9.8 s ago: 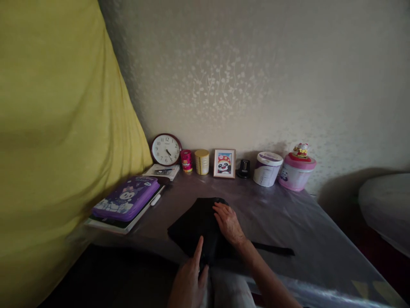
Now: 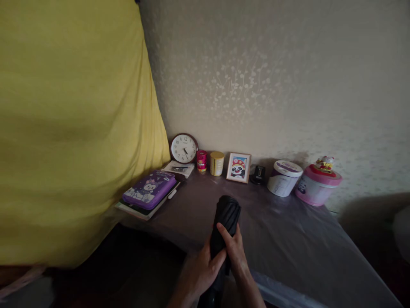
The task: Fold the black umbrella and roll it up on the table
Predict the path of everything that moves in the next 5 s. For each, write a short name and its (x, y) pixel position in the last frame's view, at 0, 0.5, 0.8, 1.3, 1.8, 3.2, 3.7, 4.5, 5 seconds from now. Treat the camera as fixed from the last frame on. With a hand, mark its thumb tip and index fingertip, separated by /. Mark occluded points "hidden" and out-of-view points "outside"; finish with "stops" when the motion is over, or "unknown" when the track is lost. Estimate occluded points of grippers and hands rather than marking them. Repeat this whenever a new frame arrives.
black folding umbrella: (223, 240) (223, 241) (221, 241) (215, 241) (215, 241) (211, 247) (210, 247) (212, 247) (220, 240)
right hand: (219, 223)/(224, 219) (223, 223)/(229, 215) (224, 222)/(232, 211) (218, 251)/(214, 255) (224, 250)/(224, 260) (231, 249)/(225, 249) (228, 252)/(222, 256) (218, 249)/(217, 246) (221, 224)/(223, 221)

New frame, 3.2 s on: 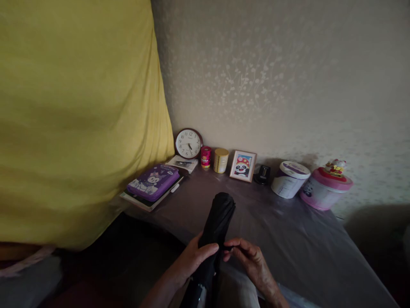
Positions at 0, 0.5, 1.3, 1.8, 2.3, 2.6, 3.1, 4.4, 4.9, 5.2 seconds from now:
black folding umbrella: (212, 243) (211, 243) (213, 243) (221, 237) (222, 238) (221, 234) (212, 230) (219, 234) (217, 236) (215, 236)
right hand: (232, 247)/(226, 246) (229, 249)/(223, 253) (219, 245)/(218, 242) (223, 221)/(224, 218) (231, 209)/(232, 210) (233, 204)/(235, 206) (232, 222)/(232, 213) (233, 230)/(230, 221) (227, 229)/(229, 225) (223, 228)/(229, 223)

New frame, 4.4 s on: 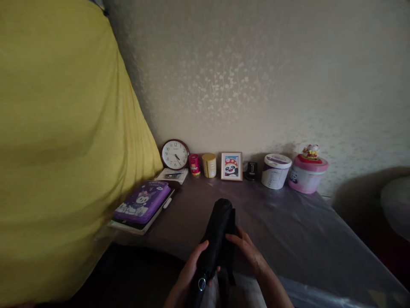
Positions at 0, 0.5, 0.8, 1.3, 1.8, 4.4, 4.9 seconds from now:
black folding umbrella: (215, 241) (215, 244) (213, 244) (212, 243) (209, 243) hidden (226, 234)
right hand: (227, 234)/(225, 224) (223, 233)/(226, 229) (219, 234)/(226, 227) (222, 237)/(227, 225) (246, 235)/(247, 225) unknown

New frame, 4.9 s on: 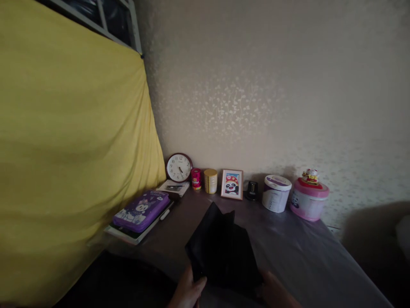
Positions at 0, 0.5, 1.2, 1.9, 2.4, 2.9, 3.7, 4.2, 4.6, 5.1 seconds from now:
black folding umbrella: (219, 253) (226, 262) (226, 262) (229, 270) (230, 267) (230, 265) (229, 265) (228, 268) (231, 265) (230, 264)
left hand: (208, 274)/(201, 260) (204, 283)/(203, 260) (208, 288)/(206, 256) (207, 298)/(204, 261) (209, 301)/(205, 266) (208, 304)/(216, 267) (209, 302)/(214, 265) (209, 303)/(212, 265) (209, 295)/(209, 264) (209, 293)/(208, 264)

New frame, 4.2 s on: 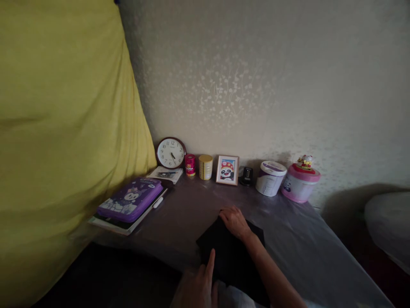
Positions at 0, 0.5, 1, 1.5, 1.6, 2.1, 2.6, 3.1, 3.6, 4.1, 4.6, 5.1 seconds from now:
left hand: (211, 285)/(212, 250) (211, 278)/(209, 249) (210, 276)/(208, 249) (210, 278)/(208, 249) (211, 278)/(209, 249) (211, 280)/(210, 251) (211, 282)/(218, 253) (211, 278)/(215, 250) (210, 280)/(213, 250) (210, 279)/(211, 250) (209, 277)/(206, 249) (208, 273)/(204, 249)
right hand: (220, 214)/(219, 217) (265, 231)/(260, 227) (263, 248)/(252, 244) (235, 223)/(229, 221) (229, 220)/(223, 219) (218, 220)/(212, 218) (216, 220)/(211, 219) (227, 236)/(223, 233) (229, 211)/(225, 205) (221, 215)/(218, 212) (247, 213)/(242, 211) (259, 245)/(251, 238)

